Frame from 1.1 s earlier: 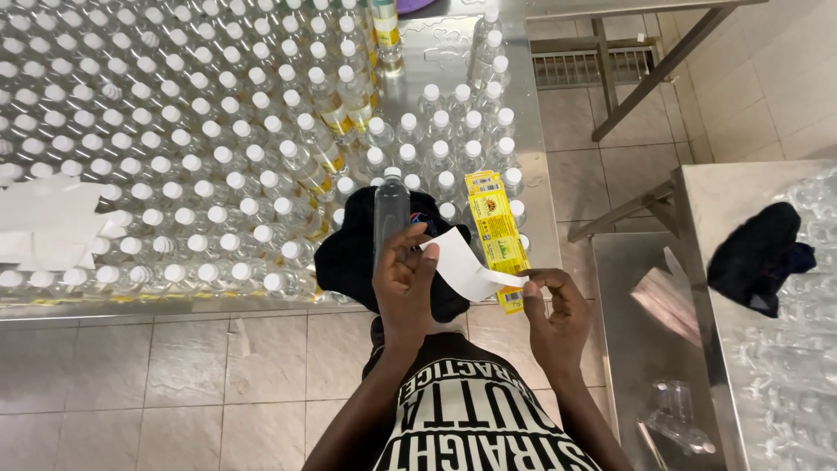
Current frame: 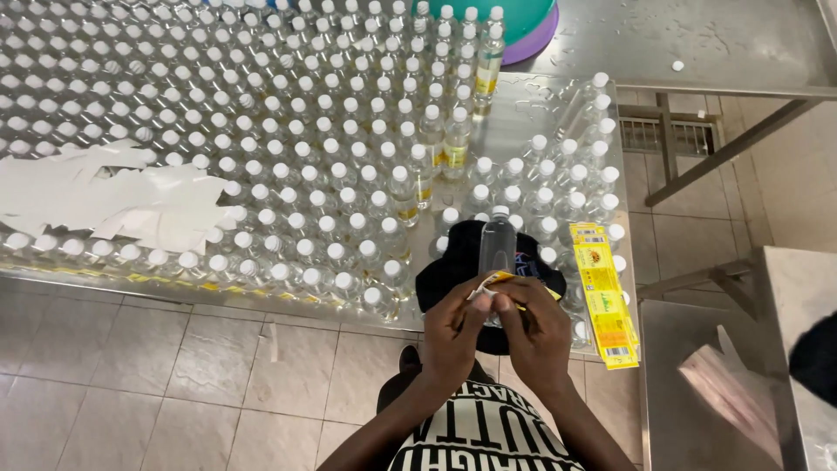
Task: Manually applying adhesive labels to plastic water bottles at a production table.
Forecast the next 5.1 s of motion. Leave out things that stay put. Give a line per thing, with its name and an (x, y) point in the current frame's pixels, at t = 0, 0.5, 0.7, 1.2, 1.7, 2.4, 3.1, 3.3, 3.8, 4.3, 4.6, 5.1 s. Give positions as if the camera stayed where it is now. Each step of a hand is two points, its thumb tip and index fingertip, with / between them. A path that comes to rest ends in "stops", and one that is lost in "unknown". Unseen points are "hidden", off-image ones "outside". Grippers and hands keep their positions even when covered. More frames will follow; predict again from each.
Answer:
yellow adhesive label: (496, 279) (428, 263) (462, 247) (569, 288) (509, 265) (497, 292) (511, 292) (508, 294) (503, 291) (500, 291) (500, 285) (511, 291)
white label backing strip: (481, 287) (386, 262) (311, 230) (168, 224) hidden hidden hidden hidden hidden hidden hidden hidden
left hand: (486, 300)/(494, 275) (348, 256)/(364, 250) (234, 236)/(252, 228) (84, 193)/(45, 200) (496, 311)/(489, 268) (492, 286)/(488, 272) (491, 296)/(486, 296) (482, 288)/(477, 293) (477, 284)/(474, 268) (477, 287)/(473, 272) (479, 286)/(475, 270) (452, 253)/(437, 213)
right hand: (500, 297)/(491, 291) (464, 270)/(449, 270) (510, 280)/(514, 281) (621, 313)/(610, 313) (507, 290)/(505, 277) (584, 302)/(587, 280) (541, 295)/(542, 286) (534, 292)/(538, 296) (523, 288)/(530, 293) (516, 290)/(526, 294) (501, 294)/(533, 288) (492, 321)/(545, 282)

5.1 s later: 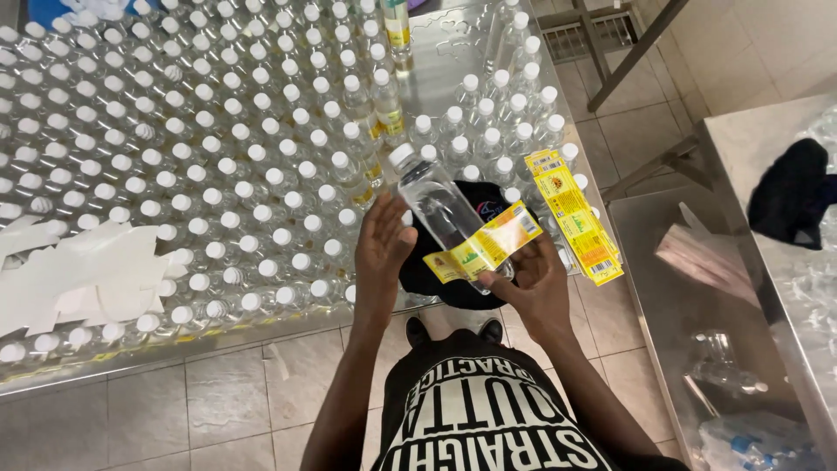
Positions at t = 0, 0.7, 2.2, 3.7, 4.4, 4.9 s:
yellow adhesive label: (484, 246) (398, 272) (444, 222) hidden hidden hidden
clear water bottle with white cap: (445, 216) (351, 246) (489, 197) (373, 280) stops
clear water bottle with white cap: (498, 35) (498, 35) (498, 35) (500, 58) (525, 81) (481, 241)
left hand: (413, 230)/(387, 192) (357, 235)/(325, 212) (461, 243)/(440, 199) (364, 302)/(343, 284) (355, 286)/(352, 259) (389, 308)/(393, 280)
right hand: (475, 282)/(514, 226) (370, 289)/(390, 222) (501, 221)/(498, 150) (487, 31)/(506, 7) (519, 38)/(555, 5) (456, 194)/(480, 178)

